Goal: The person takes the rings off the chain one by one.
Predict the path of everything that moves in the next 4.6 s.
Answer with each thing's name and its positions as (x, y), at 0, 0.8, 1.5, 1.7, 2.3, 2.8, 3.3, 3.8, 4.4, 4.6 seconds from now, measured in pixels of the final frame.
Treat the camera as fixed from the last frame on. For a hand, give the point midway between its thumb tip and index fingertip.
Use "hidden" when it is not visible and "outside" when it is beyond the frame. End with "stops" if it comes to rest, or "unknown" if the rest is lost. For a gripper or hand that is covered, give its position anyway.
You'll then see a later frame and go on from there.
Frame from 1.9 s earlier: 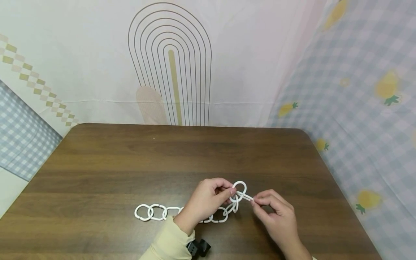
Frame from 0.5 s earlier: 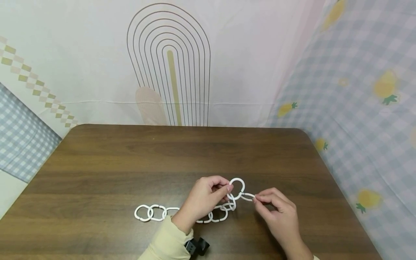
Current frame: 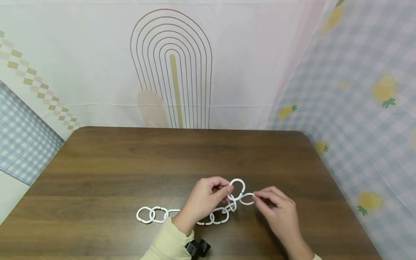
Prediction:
white plastic ring: (247, 199) (248, 196) (247, 191) stops
right hand: (255, 196) (252, 189) (250, 184) (249, 183) (248, 181) stops

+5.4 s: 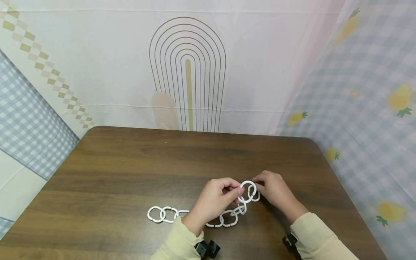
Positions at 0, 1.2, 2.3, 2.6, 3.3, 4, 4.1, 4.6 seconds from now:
white plastic ring: (248, 191) (245, 192) (240, 185) (239, 184) (241, 180) stops
left hand: (245, 191) (245, 190) (237, 187) (237, 191) (235, 186) (235, 187) stops
right hand: (254, 183) (247, 181) (244, 180) (245, 181) stops

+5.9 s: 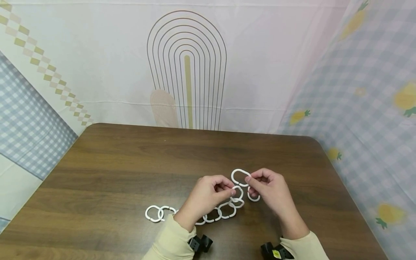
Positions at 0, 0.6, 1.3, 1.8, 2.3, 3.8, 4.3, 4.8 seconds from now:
white plastic ring: (241, 178) (241, 179) (247, 179) (243, 182) (243, 185) (242, 190) stops
right hand: (248, 179) (249, 181) (255, 183) (251, 188) (250, 191) (249, 196) stops

